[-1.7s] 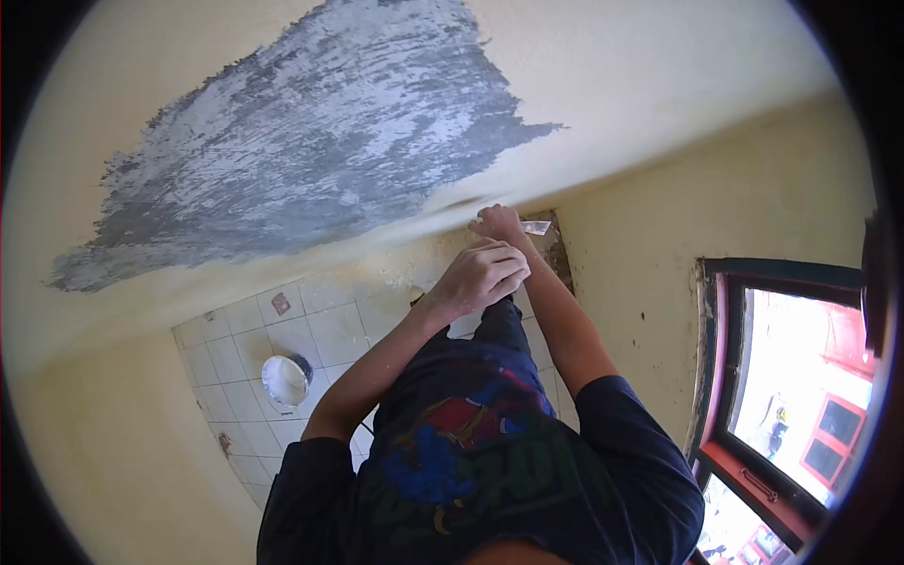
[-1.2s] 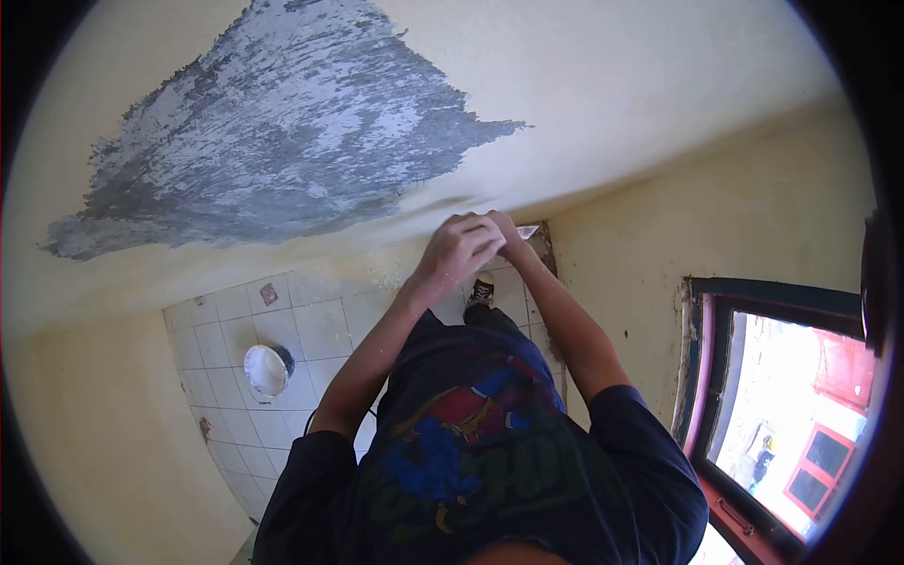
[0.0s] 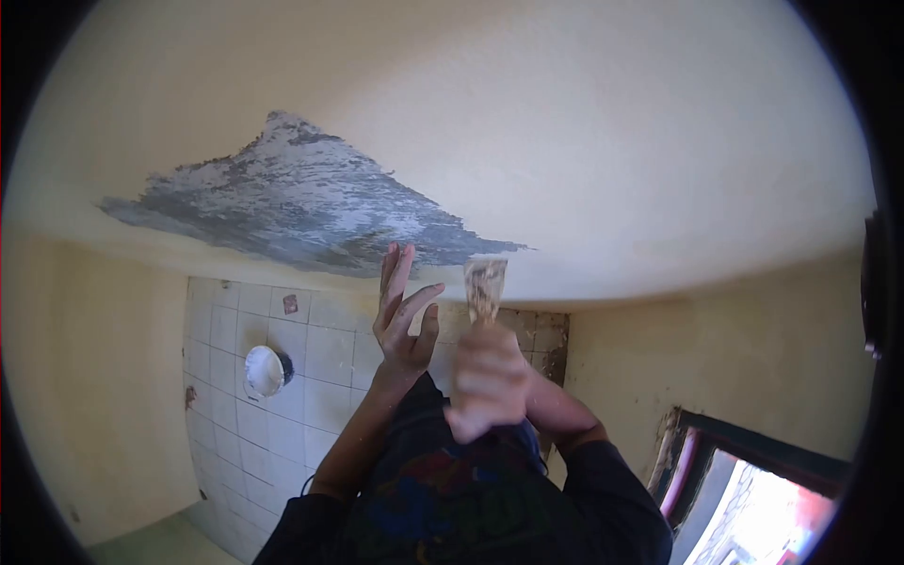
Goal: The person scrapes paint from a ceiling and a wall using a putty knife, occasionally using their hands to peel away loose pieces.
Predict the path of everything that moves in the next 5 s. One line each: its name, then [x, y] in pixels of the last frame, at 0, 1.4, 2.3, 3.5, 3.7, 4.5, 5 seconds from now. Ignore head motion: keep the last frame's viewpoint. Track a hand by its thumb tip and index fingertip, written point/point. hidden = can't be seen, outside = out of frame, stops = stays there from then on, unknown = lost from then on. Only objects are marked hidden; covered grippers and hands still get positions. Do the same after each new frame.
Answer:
metal putty knife: [484, 314] [467, 311] [460, 310] [443, 309] [457, 294] [471, 313] [471, 332]
left hand: [429, 299]/[438, 282] [467, 299]/[442, 249] [466, 300]/[438, 251] [442, 290]/[412, 241] [441, 295]/[416, 242] [443, 287]/[423, 261] [460, 317]/[475, 325]
right hand: [457, 393]/[482, 385] [440, 389]/[460, 380] [432, 383]/[450, 383] [409, 388]/[439, 381] [415, 383]/[444, 376] [442, 342]/[457, 343] [450, 370]/[459, 367]

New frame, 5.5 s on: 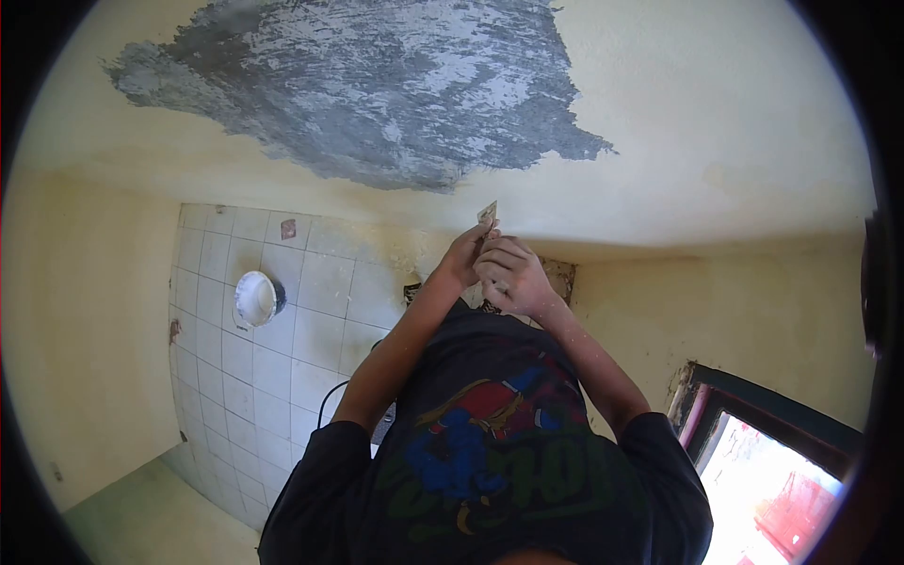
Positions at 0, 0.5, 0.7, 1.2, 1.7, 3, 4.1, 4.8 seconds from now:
metal putty knife: [486, 234] [483, 232] [469, 227] [435, 229] [453, 195] [446, 196] [460, 198] [458, 197]
left hand: [490, 219]/[498, 227] [493, 221]/[514, 220] [471, 226]/[500, 228] [436, 210]/[459, 223] [414, 192]/[434, 201] [455, 171]/[466, 202] [470, 191]/[472, 213] [476, 176]/[470, 201]
right hand: [486, 283]/[486, 275] [472, 273]/[476, 257] [439, 262]/[453, 250] [436, 232]/[415, 244] [467, 190]/[452, 199] [458, 198]/[438, 209] [456, 197]/[442, 209] [440, 204]/[444, 216]

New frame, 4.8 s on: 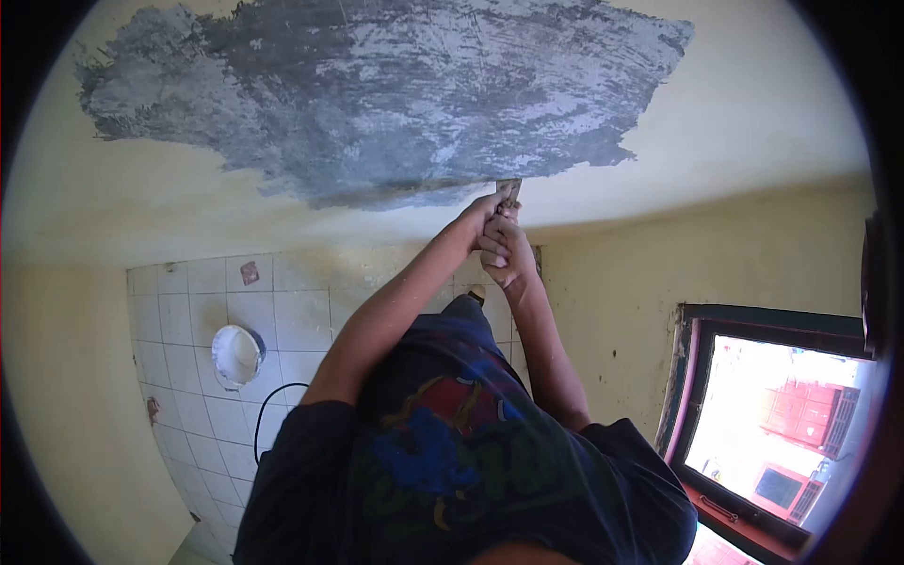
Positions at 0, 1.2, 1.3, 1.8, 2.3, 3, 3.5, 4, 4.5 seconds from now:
metal putty knife: [504, 209] [504, 223] [509, 226] [510, 223] [504, 219] [503, 214] [524, 209] [532, 203] [536, 205]
left hand: [509, 187]/[510, 211] [505, 204]/[515, 222] [511, 208]/[523, 227] [512, 209]/[516, 225] [503, 200]/[501, 225] [501, 200]/[505, 213] [527, 195]/[525, 216] [533, 188]/[534, 210] [539, 190]/[536, 217]
right hand: [494, 218]/[504, 229] [503, 224]/[512, 241] [507, 232]/[515, 247] [506, 231]/[516, 243] [488, 234]/[496, 251] [503, 215]/[507, 226] [517, 221]/[526, 235] [527, 224]/[534, 228] [529, 225]/[542, 241]

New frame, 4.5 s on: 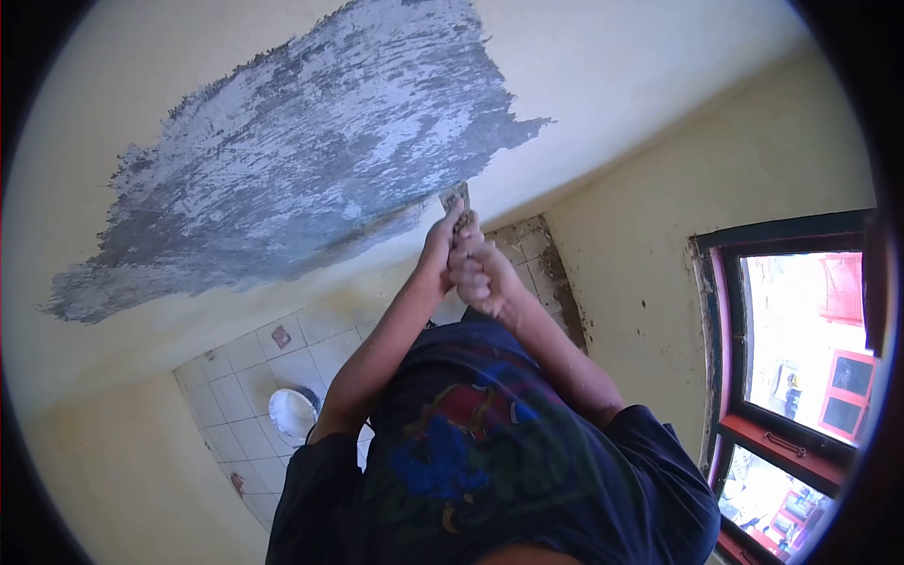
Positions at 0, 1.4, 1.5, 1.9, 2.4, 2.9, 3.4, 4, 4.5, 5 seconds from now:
metal putty knife: [462, 220] [477, 234] [475, 236] [471, 233] [482, 221] [509, 187] [516, 185] stops
left hand: [462, 201]/[469, 231] [473, 223]/[489, 247] [474, 227]/[493, 251] [474, 223]/[501, 231] [485, 223]/[507, 237] [508, 176]/[540, 194] [512, 169]/[547, 190] [516, 169]/[547, 192] [509, 175]/[539, 196] [511, 166]/[542, 192]
right hand: [459, 246]/[478, 258] [490, 234]/[483, 258] [487, 239]/[480, 262] [480, 231]/[477, 249] [494, 226]/[488, 249] [529, 195]/[518, 214] [534, 191]/[528, 211] stops

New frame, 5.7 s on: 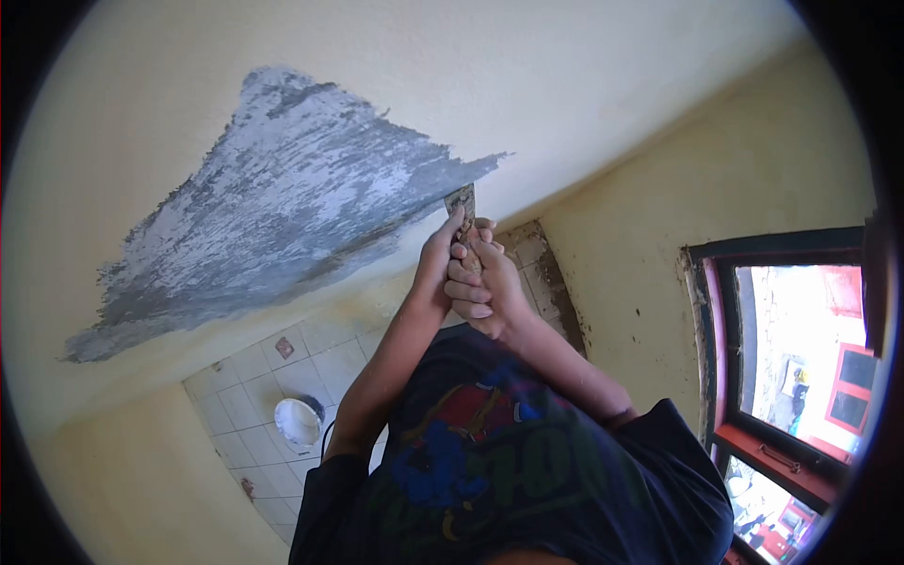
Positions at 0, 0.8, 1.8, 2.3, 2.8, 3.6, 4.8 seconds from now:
metal putty knife: [466, 230] [472, 222] [503, 226] [509, 217] [511, 221] [511, 211] [518, 203]
left hand: [458, 207]/[484, 228] [466, 198]/[487, 223] [492, 200]/[524, 224] [500, 185]/[531, 210] [505, 191]/[532, 214] [491, 184]/[530, 210] [512, 242]/[520, 191]
right hand: [474, 235]/[462, 253] [476, 226]/[461, 247] [519, 231]/[507, 257] [528, 218]/[520, 247] [522, 219]/[516, 235] [528, 213]/[522, 233] [515, 214]/[501, 230]

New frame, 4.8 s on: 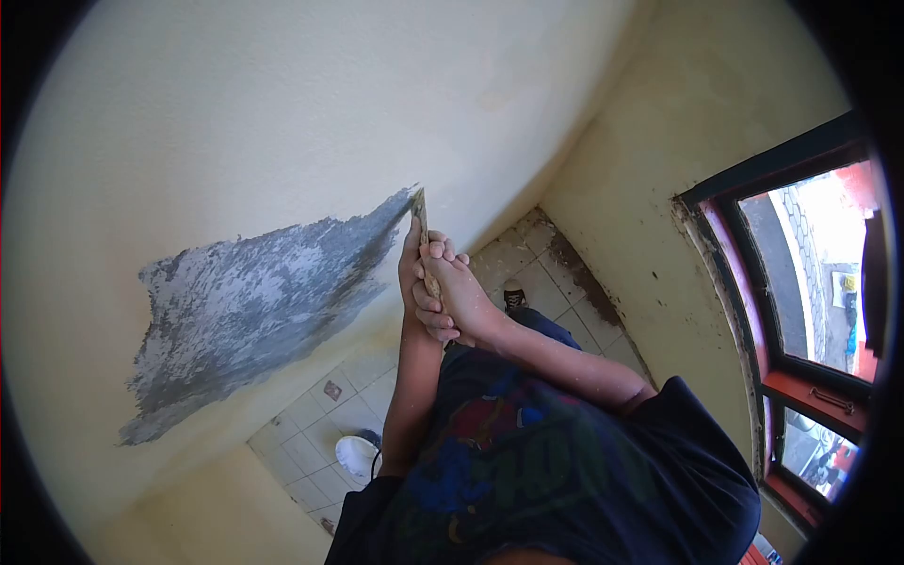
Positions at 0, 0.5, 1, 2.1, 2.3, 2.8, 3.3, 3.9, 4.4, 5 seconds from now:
metal putty knife: [424, 236] [411, 233] [419, 232] [429, 230] [428, 229] [426, 235] [436, 240] [432, 252] [389, 269] [397, 249]
left hand: [421, 278]/[425, 221] [385, 227]/[426, 235] [395, 229]/[435, 236] [467, 304]/[428, 212] [457, 310]/[433, 216] [456, 309]/[431, 218] [419, 235]/[437, 228] [417, 247]/[440, 257] [379, 255]/[385, 286] [385, 238]/[389, 262]
right hand: [424, 247]/[416, 267] [417, 251]/[409, 275] [428, 250]/[419, 270] [435, 254]/[425, 272] [438, 255]/[430, 272] [436, 257]/[432, 272] [440, 254]/[436, 269] [439, 269]/[433, 283] [396, 285]/[383, 297] [396, 271]/[383, 291]

